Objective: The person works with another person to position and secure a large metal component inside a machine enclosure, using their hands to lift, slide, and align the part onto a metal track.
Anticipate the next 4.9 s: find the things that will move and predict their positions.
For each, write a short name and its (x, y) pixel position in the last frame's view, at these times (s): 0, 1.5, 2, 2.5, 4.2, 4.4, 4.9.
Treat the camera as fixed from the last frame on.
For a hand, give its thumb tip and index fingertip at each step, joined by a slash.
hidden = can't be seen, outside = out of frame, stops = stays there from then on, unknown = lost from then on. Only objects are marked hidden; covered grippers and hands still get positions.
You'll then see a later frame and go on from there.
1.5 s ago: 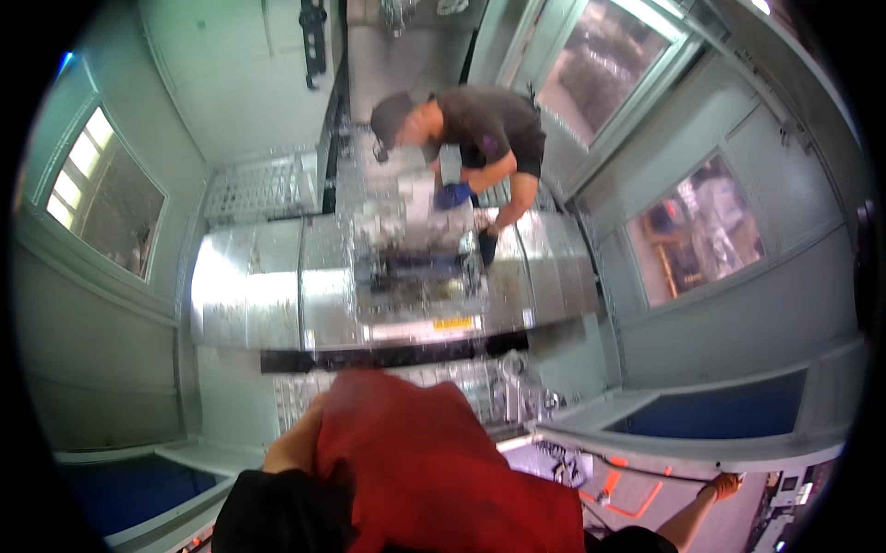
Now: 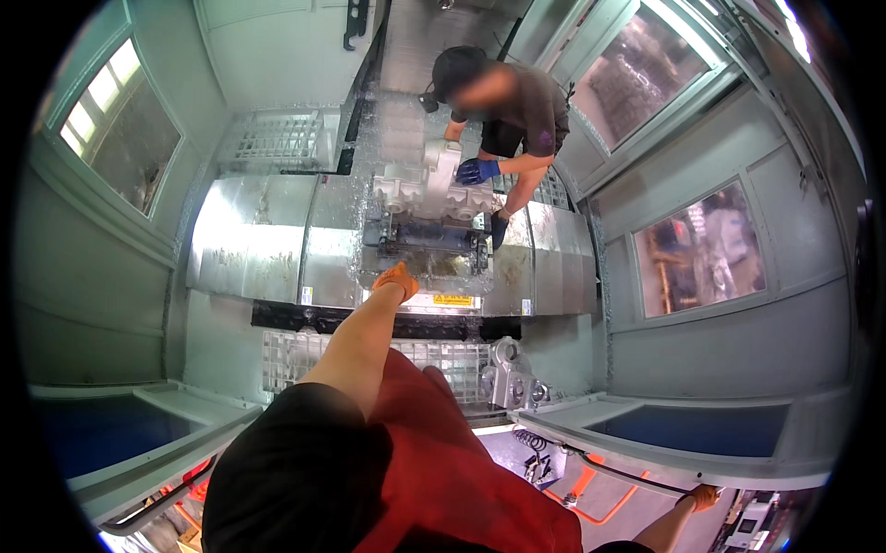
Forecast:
left hand: (408, 281)/(402, 273) (334, 330)/(333, 326) (361, 337)/(357, 329) (353, 341)/(351, 332) (362, 342)/(361, 342) (358, 339)/(355, 331) (361, 342)/(360, 333)

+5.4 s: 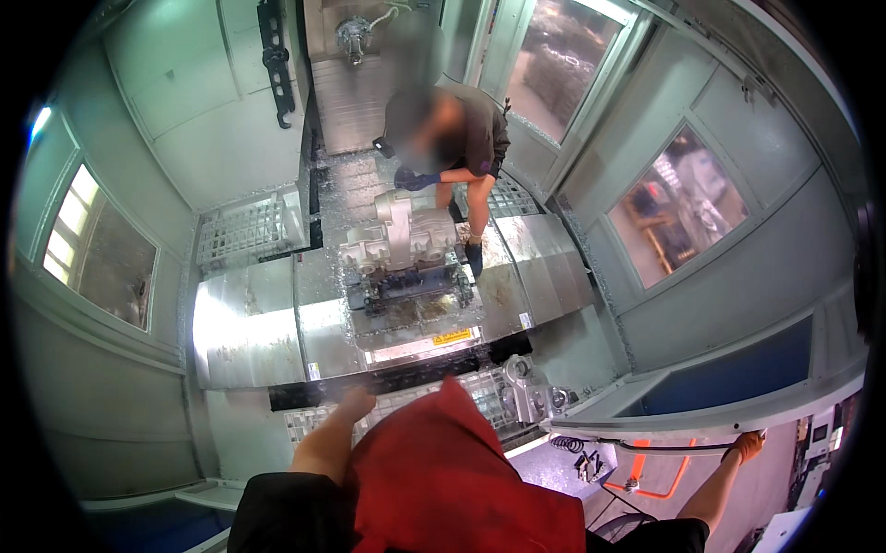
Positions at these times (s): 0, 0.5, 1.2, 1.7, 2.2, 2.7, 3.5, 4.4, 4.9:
bunch of dark clamps and bolts: hidden hidden hidden hidden hidden hidden (393, 332) (411, 340) (407, 316)
left hand: (373, 396)/(369, 395) (377, 395)/(377, 392) (358, 404)/(359, 403) (376, 399)/(376, 400) (409, 368)/(409, 362) (423, 334)/(415, 328) (403, 333)/(401, 333) (411, 334)/(416, 331) (408, 317)/(411, 312)
right hand: (760, 426)/(760, 424) (760, 427)/(759, 429) (754, 434)/(752, 437) (730, 459)/(739, 465) (479, 351)/(493, 344) (419, 283)/(425, 280) (392, 329)/(395, 327) (416, 281)/(414, 274) (416, 314)/(413, 307)

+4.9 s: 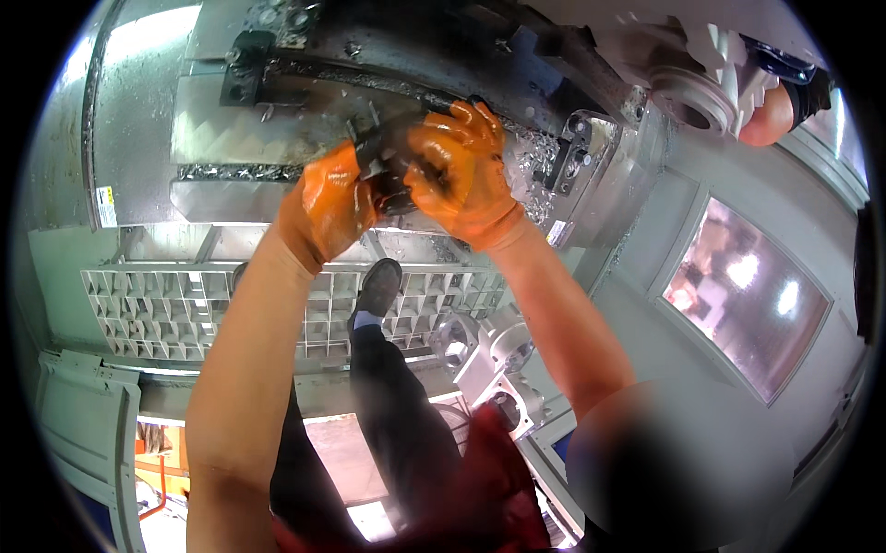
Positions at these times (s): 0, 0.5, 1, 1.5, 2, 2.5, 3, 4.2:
bunch of dark clamps and bolts: (379, 155) (372, 164) (393, 230) (819, 412) hidden hidden hidden hidden
left hand: (382, 164)/(401, 147) (384, 177)/(395, 158) (359, 228)/(379, 210) unknown
right hand: (415, 170)/(421, 138) (492, 78)/(509, 58) (431, 265)/(434, 230) (736, 328)/(793, 257) (732, 37)/(687, 17) (725, 24)/(678, 17) unknown

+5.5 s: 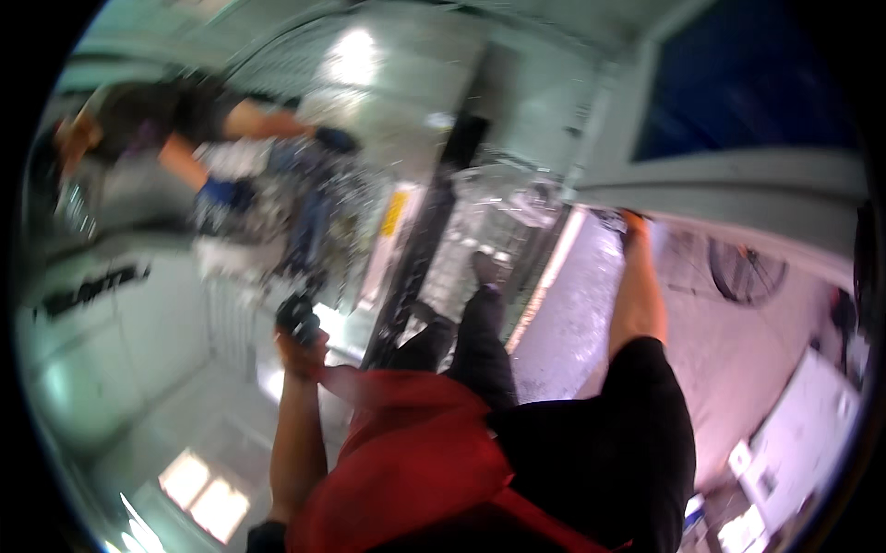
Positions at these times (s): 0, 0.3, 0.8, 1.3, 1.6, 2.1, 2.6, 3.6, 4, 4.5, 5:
bunch of dark clamps and bolts: (298, 318) (284, 325) (275, 372) (296, 422) (301, 448) (316, 458) (312, 461) (309, 466) (303, 464) stops
green air blow gun with long nozzle: (619, 224) (664, 261) (561, 324) (272, 374) (271, 434) (288, 443) (280, 459) (284, 449) (278, 466) (286, 455) (280, 457)
left hand: (287, 318)/(294, 312) (282, 326)/(282, 311) (269, 368)/(267, 363) (289, 423)/(285, 418) (297, 447)/(294, 445) (309, 461)/(307, 457) (307, 460)/(305, 459) (307, 464)/(303, 464) (302, 466)/(298, 464) stops
right hand: (622, 202)/(630, 198) (644, 257)/(648, 250) (544, 334)/(543, 315) (286, 392)/(294, 375) (283, 448)/(292, 433) (292, 447)/(292, 439) (292, 470)/(293, 457) (298, 461)/(297, 447) (289, 479)/(287, 461) (291, 467)/(289, 447) (294, 470)/(290, 452)

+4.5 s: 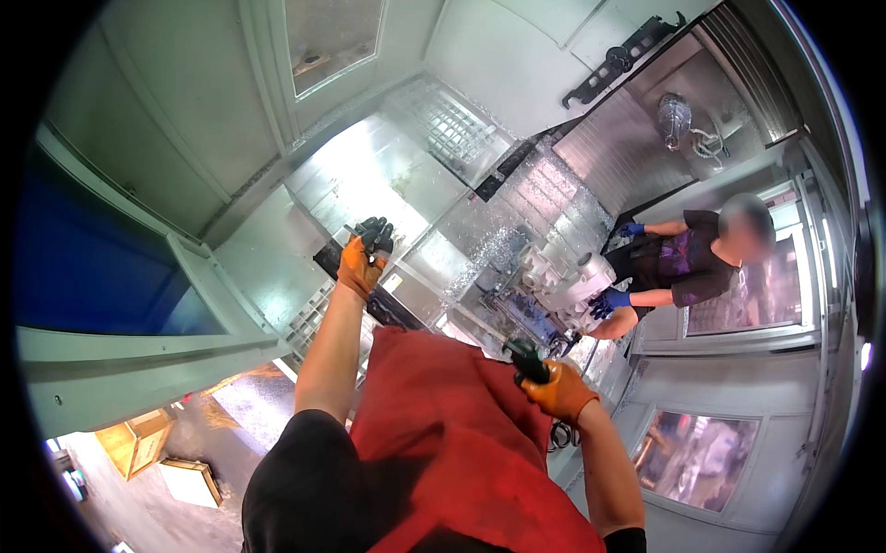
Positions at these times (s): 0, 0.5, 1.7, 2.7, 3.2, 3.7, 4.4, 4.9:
bunch of dark clamps and bolts: (374, 235) (374, 231) (405, 241) (445, 243) (429, 231) (474, 260) (562, 403) (596, 421)
green air blow gun with long nozzle: (527, 361) (528, 352) (551, 366) (564, 387) (558, 378) (577, 419) (486, 548) (479, 542)
left hand: (368, 224)/(372, 218) (382, 233)/(384, 223) (404, 229)/(412, 223) (443, 231)/(448, 224) (433, 238)/(433, 223) (479, 259)/(486, 255) (571, 398)/(570, 399) (605, 412)/(600, 417)
right hand: (526, 373)/(531, 367) (523, 374)/(528, 367) (539, 394)/(543, 394) (558, 409)/(559, 410) (557, 399)/(562, 394) (567, 431)/(568, 427) (495, 539)/(488, 537) (489, 534)/(479, 536)

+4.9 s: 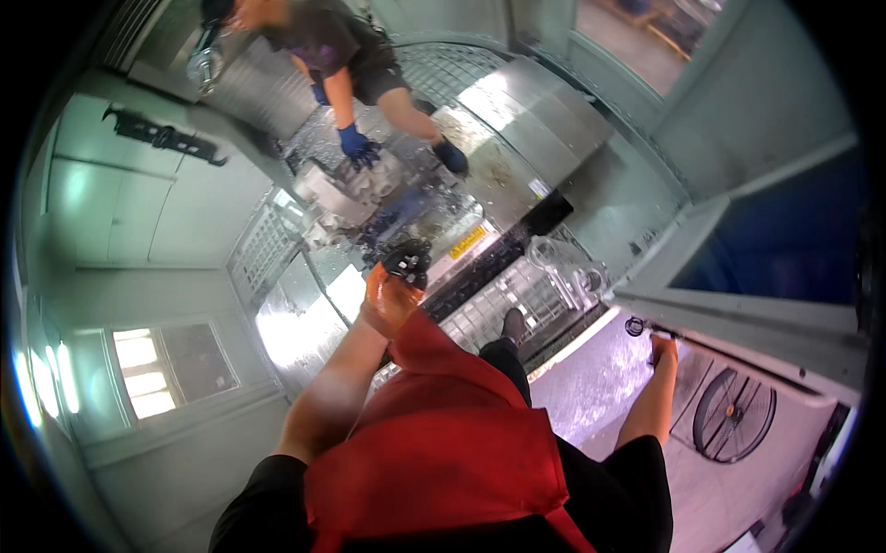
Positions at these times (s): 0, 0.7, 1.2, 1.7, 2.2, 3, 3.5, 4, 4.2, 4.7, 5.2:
bunch of dark clamps and bolts: (404, 264) (372, 232) (343, 229) (360, 146) (353, 129) (395, 124) (387, 126) hidden hidden hidden hidden
left hand: (382, 260)/(409, 248) (369, 248)/(363, 236) (340, 234)/(327, 221) (311, 170)/(302, 169) (315, 177)/(305, 177) stops
right hand: (651, 331)/(653, 339) (379, 211)/(360, 218) (349, 216)/(332, 222) (366, 134)/(357, 139) (349, 125)/(350, 120) (405, 110)/(401, 111) (394, 115)/(396, 116) (398, 144)/(406, 139) (410, 165)/(411, 165) (326, 137)/(334, 121) (347, 136)/(352, 124)

